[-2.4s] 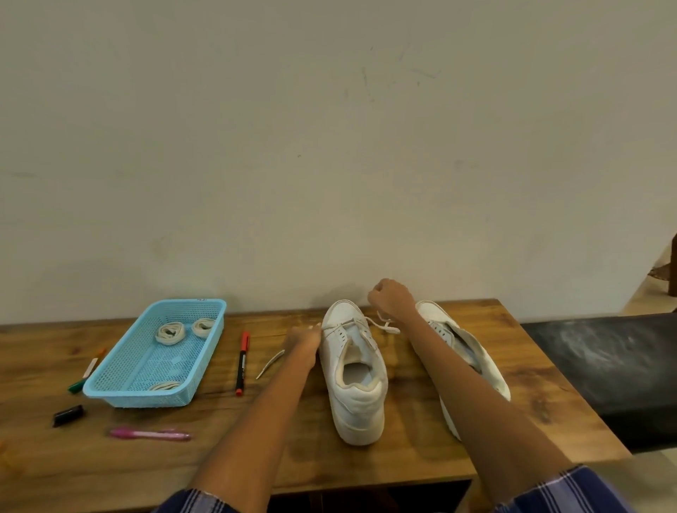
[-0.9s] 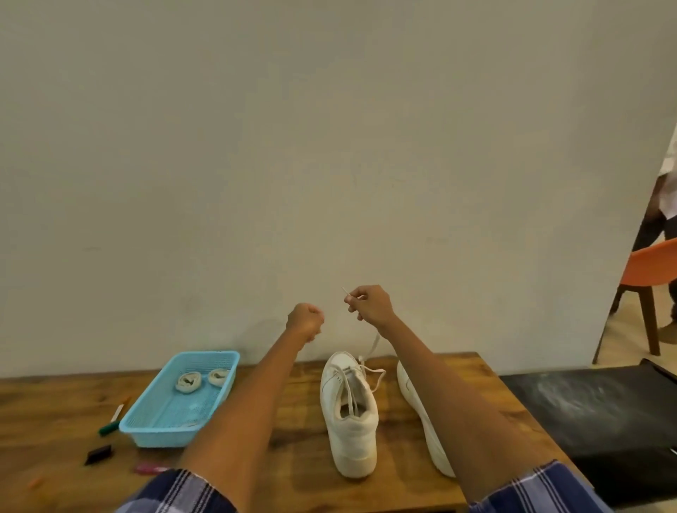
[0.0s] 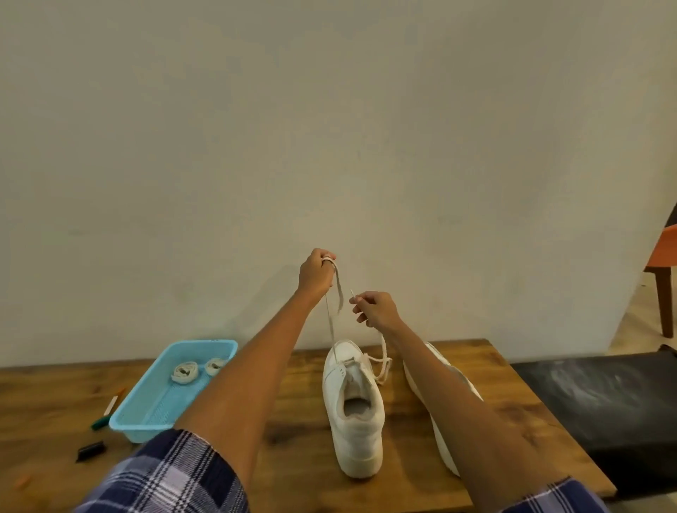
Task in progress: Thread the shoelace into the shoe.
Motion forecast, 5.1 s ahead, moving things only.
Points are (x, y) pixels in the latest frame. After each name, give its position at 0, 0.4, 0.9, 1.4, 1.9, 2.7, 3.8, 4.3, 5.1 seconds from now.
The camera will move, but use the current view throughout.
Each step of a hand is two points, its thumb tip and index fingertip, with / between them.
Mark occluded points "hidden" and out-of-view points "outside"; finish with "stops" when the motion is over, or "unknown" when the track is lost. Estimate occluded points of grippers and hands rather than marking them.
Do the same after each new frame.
white shoelace: (338, 354) (363, 311) (363, 297) (354, 360) (346, 360) (326, 363) (367, 269) (366, 269) (366, 260)
left hand: (321, 261)/(331, 257) (340, 170)/(345, 176) (334, 148)/(346, 165) (321, 289)/(326, 307) (337, 357)/(330, 365) (295, 364)/(287, 372) (376, 103)/(402, 94) (385, 89)/(402, 85) (371, 97)/(373, 99)
right hand: (360, 299)/(352, 305) (362, 192)/(352, 195) (375, 156)/(365, 157) (370, 309)/(361, 311) (354, 360)/(359, 362) (355, 353)/(360, 357) (382, 107)/(375, 101) (384, 101)/(371, 105) (382, 102)/(370, 113)

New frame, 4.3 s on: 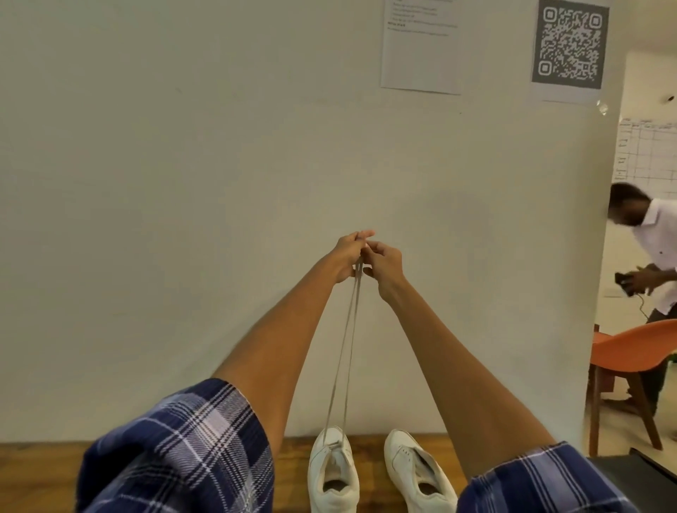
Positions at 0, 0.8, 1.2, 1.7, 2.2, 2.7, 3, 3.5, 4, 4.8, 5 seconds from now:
white shoelace: (349, 354) (350, 348) (352, 347) (354, 347) (356, 348) (356, 348) (356, 367) (333, 443) (328, 444) (326, 447) (269, 505)
left hand: (363, 239)/(374, 235) (355, 241)/(356, 241) (359, 240)/(362, 241) (362, 241)/(364, 244) (364, 243)/(366, 244) (363, 244)/(366, 245) (313, 262)/(325, 259) (314, 425)/(307, 419) (316, 446)/(317, 453) (318, 446)/(320, 452) (320, 444)/(326, 453)
right hand: (363, 245)/(355, 246) (362, 244)/(354, 250) (371, 244)/(363, 246) (370, 245)/(369, 241) (374, 241)/(379, 240) (373, 243)/(380, 241) (380, 276)/(384, 272) (357, 437)/(354, 435) (344, 440)/(337, 438) (337, 443)/(333, 442) (331, 443)/(329, 444)

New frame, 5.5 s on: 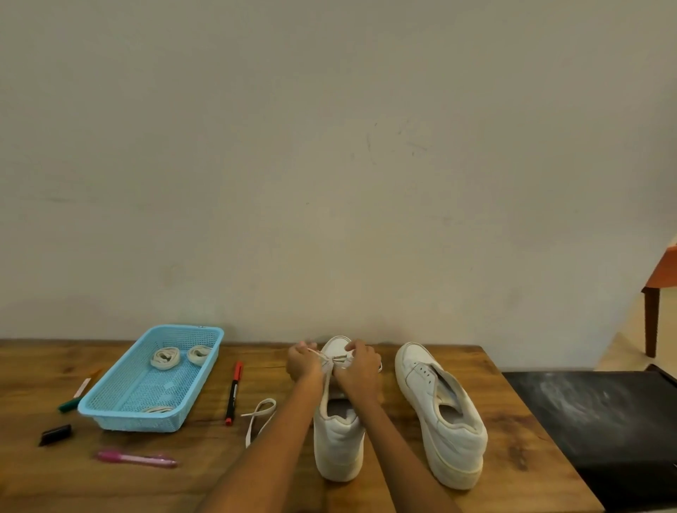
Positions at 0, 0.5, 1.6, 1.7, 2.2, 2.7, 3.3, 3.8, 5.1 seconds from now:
white shoelace: (330, 359) (334, 358) (333, 360) (330, 361) (334, 359) (320, 347) (334, 363) (322, 371) (339, 359)
left hand: (300, 346)/(309, 346) (315, 333)/(322, 336) (326, 360)/(321, 372) (320, 365)/(313, 378) (322, 354)/(318, 338) (288, 289)/(290, 303) (288, 323)/(287, 317) (347, 305)/(355, 323) (340, 360)/(341, 363)
right hand: (335, 363)/(346, 347) (336, 362)/(355, 351) (341, 359)/(360, 351) (342, 359)/(359, 352) (342, 359)/(357, 352) (352, 343)/(360, 337) (333, 297)/(335, 300) (347, 325)/(342, 324) (360, 365)/(354, 360)

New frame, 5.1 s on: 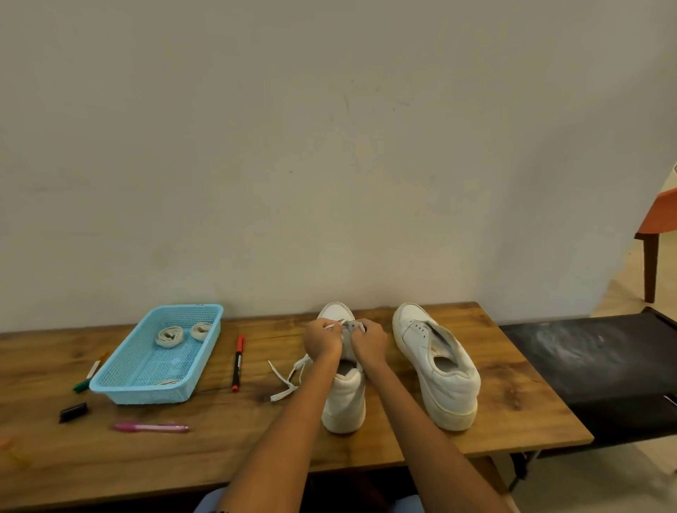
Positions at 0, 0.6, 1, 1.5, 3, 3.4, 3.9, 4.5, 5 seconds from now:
white shoelace: (336, 324) (343, 325) (346, 325) (353, 317) (339, 324) (340, 325) (338, 328) (334, 327) (328, 332)
left hand: (337, 324)/(338, 327) (331, 326)/(334, 330) (333, 323)/(338, 330) (331, 325)/(325, 312) (315, 330)/(315, 333) (320, 332)/(315, 337) (311, 330)/(304, 336) (328, 327)/(327, 335) (316, 330)/(322, 338)
right hand: (357, 327)/(351, 323) (357, 329)/(349, 326) (353, 327)/(350, 321) (383, 296)/(375, 296) (370, 309)/(386, 299) (359, 319)/(356, 317) (361, 335)/(365, 346) (344, 311)/(338, 302) (340, 327)/(334, 326)

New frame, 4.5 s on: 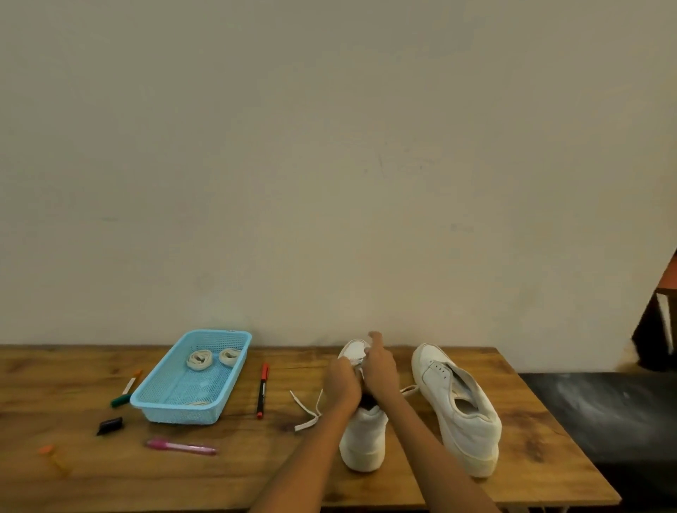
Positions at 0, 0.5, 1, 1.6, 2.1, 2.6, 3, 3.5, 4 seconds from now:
white shoelace: (358, 362) (351, 366) (347, 367) (346, 361) (341, 363) (339, 364) (348, 363) (342, 366) (332, 354)
left hand: (352, 361)/(350, 370) (340, 363)/(345, 372) (344, 358)/(351, 373) (310, 353)/(318, 347) (312, 343)/(326, 345) (304, 342)/(320, 346) (342, 363)/(340, 374) (333, 356)/(331, 347) (311, 325)/(313, 336)
right hand: (368, 347)/(362, 338) (363, 362)/(357, 362) (354, 363)/(350, 362) (360, 362)/(374, 346) (363, 357)/(386, 348) (366, 358)/(386, 348) (369, 358)/(387, 348) (363, 359)/(380, 350) (360, 361)/(373, 353)

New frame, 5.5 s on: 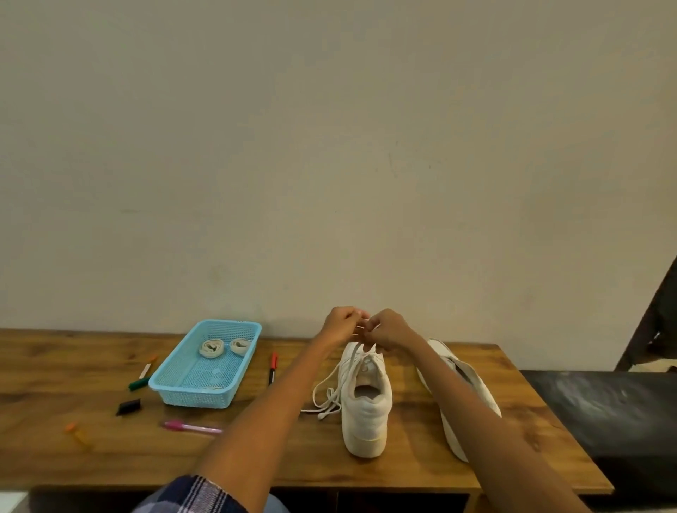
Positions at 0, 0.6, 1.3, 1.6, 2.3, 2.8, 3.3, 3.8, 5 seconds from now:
white shoelace: (344, 365) (355, 353) (368, 354) (323, 393) (327, 395) (327, 393) (369, 355) (367, 355) (366, 360)
left hand: (357, 313)/(367, 321) (369, 336)/(368, 345) (364, 344)/(365, 346) (363, 355)/(369, 357) (362, 357)/(370, 364) (366, 350)/(370, 354) (347, 353)/(351, 340) (346, 352)/(348, 341) (337, 365)/(337, 372)
right hand: (367, 341)/(365, 344) (382, 336)/(378, 339) (372, 361)/(375, 370) (384, 355)/(379, 361) (387, 357)/(380, 363) (380, 354)/(376, 366) (380, 350)/(390, 368) (381, 348)/(405, 343) (387, 365)/(387, 374)

